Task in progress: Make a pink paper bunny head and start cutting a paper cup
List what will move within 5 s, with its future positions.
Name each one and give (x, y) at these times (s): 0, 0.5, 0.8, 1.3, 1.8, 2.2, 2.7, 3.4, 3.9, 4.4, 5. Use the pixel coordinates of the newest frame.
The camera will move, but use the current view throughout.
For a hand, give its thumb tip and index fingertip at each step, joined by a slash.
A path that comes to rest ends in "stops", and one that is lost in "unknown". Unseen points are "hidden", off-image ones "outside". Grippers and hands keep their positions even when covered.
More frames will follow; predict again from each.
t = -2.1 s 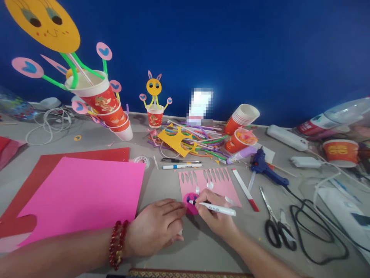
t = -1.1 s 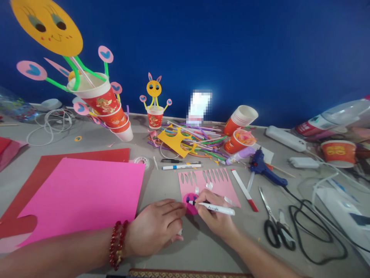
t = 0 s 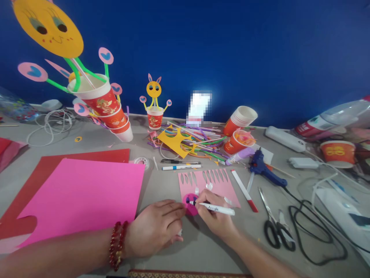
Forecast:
white acrylic marker with black tip: (214, 208) (215, 208) (215, 208) (215, 208) (214, 209) (214, 208) (216, 207) (218, 206) (222, 204) stops
right hand: (201, 202)/(200, 211) (201, 202)/(200, 210) (201, 203)/(200, 211) (201, 203)/(200, 211) (201, 203)/(200, 212) (201, 203)/(201, 212) (202, 202)/(202, 210) (202, 201)/(203, 210) (206, 198)/(208, 204) (209, 199)/(210, 206) (208, 201)/(210, 208)

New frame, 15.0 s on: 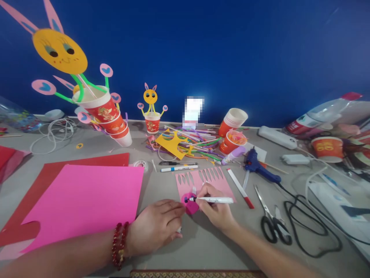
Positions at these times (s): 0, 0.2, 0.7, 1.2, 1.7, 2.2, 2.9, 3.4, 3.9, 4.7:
white acrylic marker with black tip: (212, 200) (214, 201) (211, 202) (211, 202) (210, 202) (210, 201) (210, 201) (210, 201) (220, 197) (240, 217)
translucent marker cap: (179, 230) (179, 230) (179, 230) (179, 230) (179, 230) (179, 230) (179, 230) (179, 229) (180, 228) (197, 220)
left hand: (183, 235)/(182, 226) (182, 235)/(182, 226) (182, 235)/(181, 226) (182, 235)/(181, 226) (183, 235)/(181, 226) (183, 236)/(181, 226) (183, 234)/(181, 225) (182, 234)/(182, 226) (183, 234)/(183, 225) (207, 228)/(206, 220)
right hand: (200, 198)/(203, 205) (199, 197)/(202, 204) (198, 199)/(200, 206) (198, 199)/(200, 205) (197, 199)/(200, 205) (197, 199)/(199, 205) (198, 200)/(200, 206) (198, 199)/(200, 205) (205, 193)/(208, 198) (223, 213)/(227, 222)

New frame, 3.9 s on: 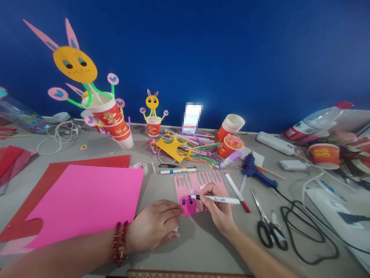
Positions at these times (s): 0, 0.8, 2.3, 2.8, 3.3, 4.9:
white acrylic marker with black tip: (216, 199) (231, 215) (253, 205) (184, 166) (182, 169) (182, 169)
translucent marker cap: (176, 229) (191, 218) (236, 203) (171, 166) (165, 169) (165, 169)
left hand: (179, 235)/(179, 226) (201, 227)/(202, 221) (245, 213)/(216, 202) (173, 168)/(168, 168) (174, 169)/(171, 170) (174, 176)/(174, 171)
right hand: (202, 195)/(204, 200) (217, 214)/(220, 223) (247, 192)/(243, 212) (226, 194)/(232, 212) (212, 195)/(223, 209) (242, 197)/(247, 203)

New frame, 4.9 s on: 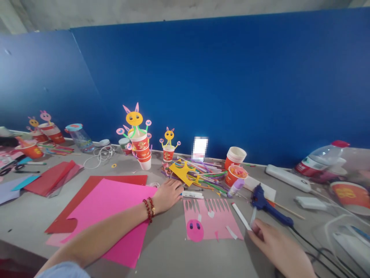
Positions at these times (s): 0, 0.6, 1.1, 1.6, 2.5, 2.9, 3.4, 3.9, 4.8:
white marker with red end: (242, 218) (235, 208) (228, 233) (220, 226) (212, 219) stops
red marker cap: hidden (224, 228) (197, 234) (171, 239) (184, 250) (184, 249) (184, 248) (184, 249) (185, 251)
left hand: (182, 197)/(183, 193) (200, 226)/(202, 214) (207, 254)/(199, 253) (178, 249)/(168, 256) (188, 264)/(185, 251) (188, 262)/(185, 251) (188, 260)/(186, 250) (188, 260)/(185, 251) (188, 265)/(186, 252)
right hand: (250, 230)/(257, 237) (227, 223)/(227, 214) (203, 233)/(201, 251) unknown

